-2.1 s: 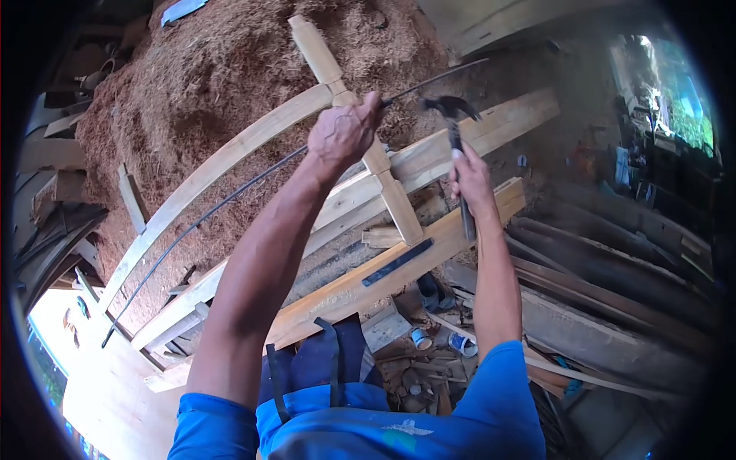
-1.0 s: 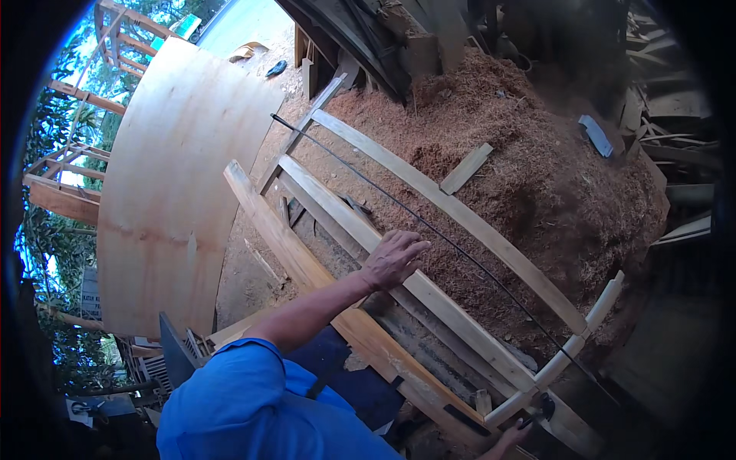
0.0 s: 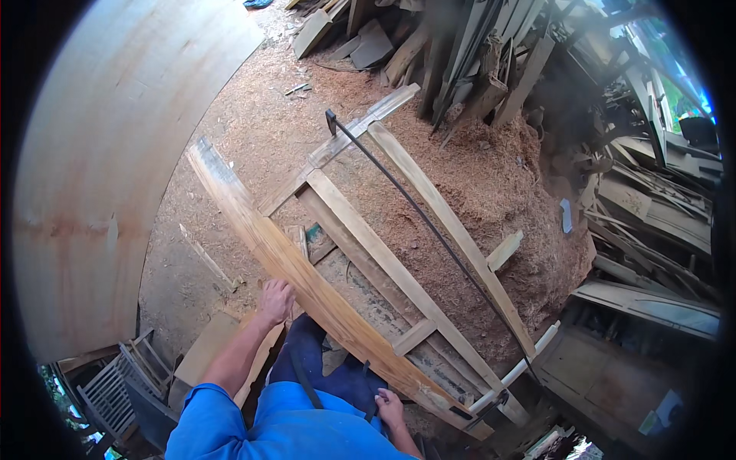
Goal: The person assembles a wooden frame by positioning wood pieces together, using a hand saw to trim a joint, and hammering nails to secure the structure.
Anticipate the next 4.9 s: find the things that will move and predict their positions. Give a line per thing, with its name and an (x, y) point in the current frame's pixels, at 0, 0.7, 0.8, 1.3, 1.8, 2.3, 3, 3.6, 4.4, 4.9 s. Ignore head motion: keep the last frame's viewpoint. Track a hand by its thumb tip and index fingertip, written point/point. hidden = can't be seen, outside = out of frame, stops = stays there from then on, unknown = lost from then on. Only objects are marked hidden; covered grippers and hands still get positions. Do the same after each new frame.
hand saw: hidden (392, 403) (392, 403) (392, 403) (392, 403) (390, 403) outside (481, 419) (454, 361) (450, 376)
left hand: (293, 298)/(293, 289) (279, 297)/(277, 286) (286, 288)/(286, 277) (408, 389)/(419, 381) (412, 392)/(445, 379) (409, 396)/(443, 384) (441, 404)/(451, 392) (386, 437)/(379, 438) (340, 378)/(338, 376) (321, 345)/(319, 341)
right hand: (376, 397)/(380, 390) (327, 414)/(329, 412) (306, 403)/(304, 398) (311, 398)/(310, 394) (365, 392)/(373, 395) (366, 393)/(370, 393) outside (465, 445)/(469, 439) (437, 408)/(441, 406) (426, 413)/(432, 406)

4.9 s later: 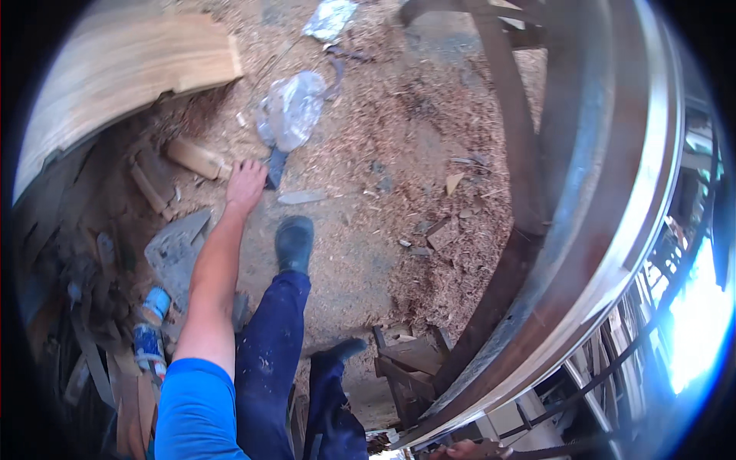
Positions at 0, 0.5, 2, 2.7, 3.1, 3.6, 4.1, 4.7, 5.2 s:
hand saw: (487, 380) (461, 400) outside (406, 459) (406, 458) (405, 458) (407, 457) outside outside
metal try square: (275, 168) (277, 245) (543, 367) (541, 361) (543, 361) (543, 363) (543, 363) (531, 386) (487, 382)
left hand: (261, 178)/(262, 168) (267, 296)/(264, 280) (516, 377)/(518, 367) (514, 372)/(517, 360) (513, 375)/(516, 363) (513, 380)/(518, 363) (514, 380)/(517, 363) (494, 401)/(500, 391) (464, 383)/(467, 376)
right hand: (430, 436)/(449, 430) outside outside outside outside outside outside outside outside

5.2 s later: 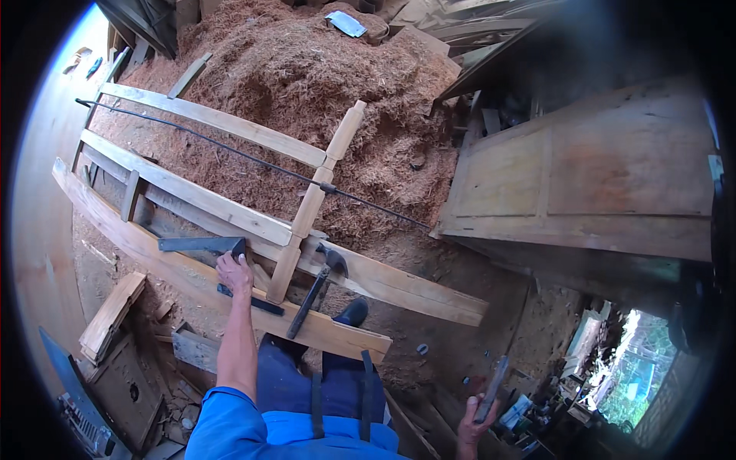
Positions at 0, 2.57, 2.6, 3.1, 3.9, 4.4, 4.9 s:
hand saw: (501, 368) (314, 159) (316, 161) (303, 161) (303, 165) (315, 164) (310, 170)
left hand: (245, 256)/(231, 252) (234, 205)/(206, 213) stops
right hand: (473, 399)/(488, 394) (341, 167)/(320, 149) (339, 167)/(319, 150) (328, 169)/(313, 154) (328, 173)/(314, 157) (333, 175)/(318, 157) (333, 176)/(316, 158)

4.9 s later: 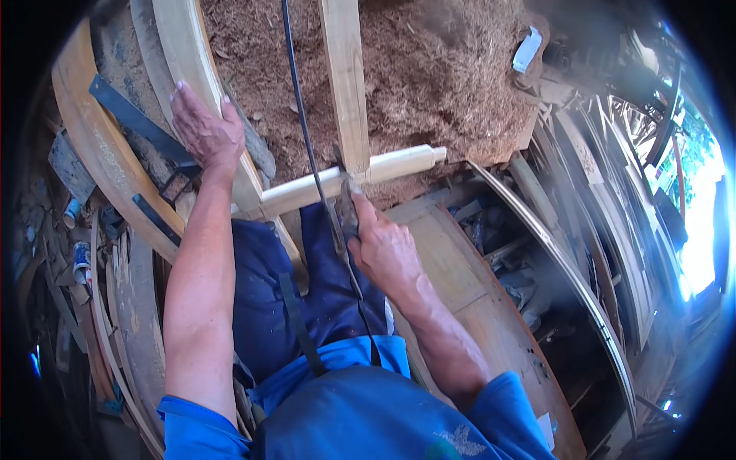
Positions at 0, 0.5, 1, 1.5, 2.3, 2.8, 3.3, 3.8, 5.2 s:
hand saw: (348, 201) (367, 227) (350, 197) (413, 306) (416, 225) (409, 212) (390, 190) (406, 214) (413, 250)
left hand: (229, 94)/(183, 79) (226, 96)/(181, 80) (225, 96)/(181, 80) (225, 95)/(181, 80) (213, 97)/(169, 85) (217, 96)/(172, 82) (219, 97)/(173, 83) stops
right hand: (362, 248)/(367, 200) (381, 299)/(385, 242) (361, 250)/(365, 199) (426, 376)/(429, 327) (428, 264)/(425, 240) (416, 235)/(410, 221) (402, 219)/(398, 207) (411, 236)/(404, 242) (430, 308)/(435, 280)

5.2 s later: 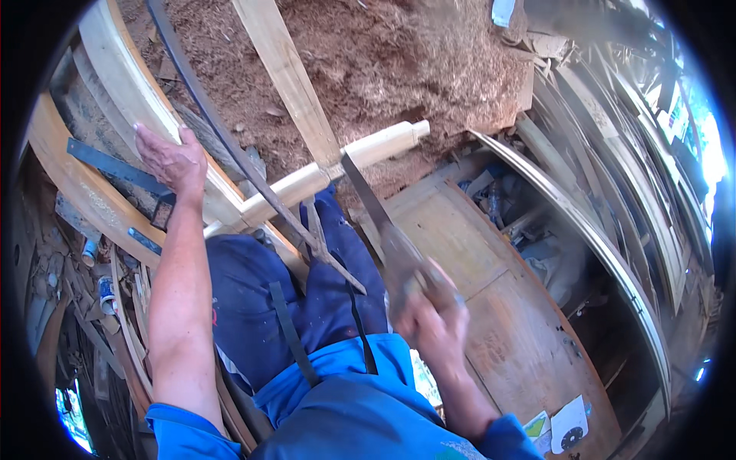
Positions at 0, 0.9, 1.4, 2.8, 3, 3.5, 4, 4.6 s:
claw hammer: hidden (166, 298) (166, 298) (293, 301) (276, 305) (325, 307) (318, 343) (293, 336)
hand saw: (394, 242) (72, 71) (80, 110) stops
long metal bar clamp: (224, 136) (224, 136) (224, 136) (224, 136) (224, 136) (193, 156) (186, 162) (200, 160)
left hand: (183, 122)/(137, 123) (201, 124)/(157, 121) (204, 121)/(153, 114) (171, 111)/(124, 129) (166, 110)/(121, 139) (235, 157)/(265, 153) (221, 156)/(247, 175) (228, 147)/(255, 165)
right hand: (421, 304)/(429, 272) (89, 130)/(74, 125) (100, 237)/(97, 228) (309, 291)/(296, 301) (293, 300)/(284, 313) (357, 326)/(361, 301) (357, 330)/(360, 309) (330, 343)/(326, 323)

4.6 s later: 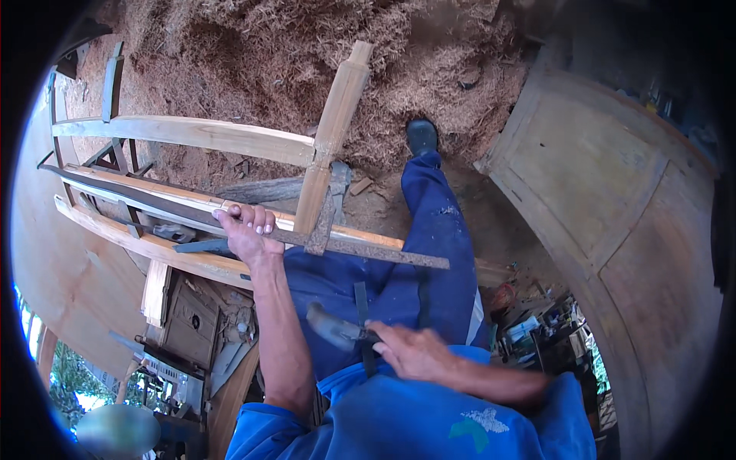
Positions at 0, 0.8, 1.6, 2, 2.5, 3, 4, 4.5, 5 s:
claw hammer: (366, 335) (368, 284) (376, 289) (350, 278) (344, 339) (259, 287) (200, 252) stops
hand saw: (173, 233) (173, 233) (173, 233) (173, 233) (173, 233) (173, 233) (164, 231) (106, 301) (225, 201)
long metal bar clamp: (224, 222) (211, 221) (222, 220) (223, 223) (223, 219) (162, 187) stops
left hand: (211, 212)/(235, 210) (161, 197)/(182, 198) (165, 196)/(183, 198) (162, 197)/(182, 199) (167, 203)/(188, 193) (206, 277)/(212, 277) (211, 263)/(211, 273) (216, 262)/(212, 274) (180, 184)/(164, 207)
right hand: (379, 342)/(371, 320) (367, 274)/(356, 285) (372, 284)/(363, 293) (353, 278)/(352, 288) (342, 329)/(341, 343) (261, 295)/(270, 285) (199, 246)/(198, 243) (146, 310)/(114, 300) (264, 214)/(284, 164)

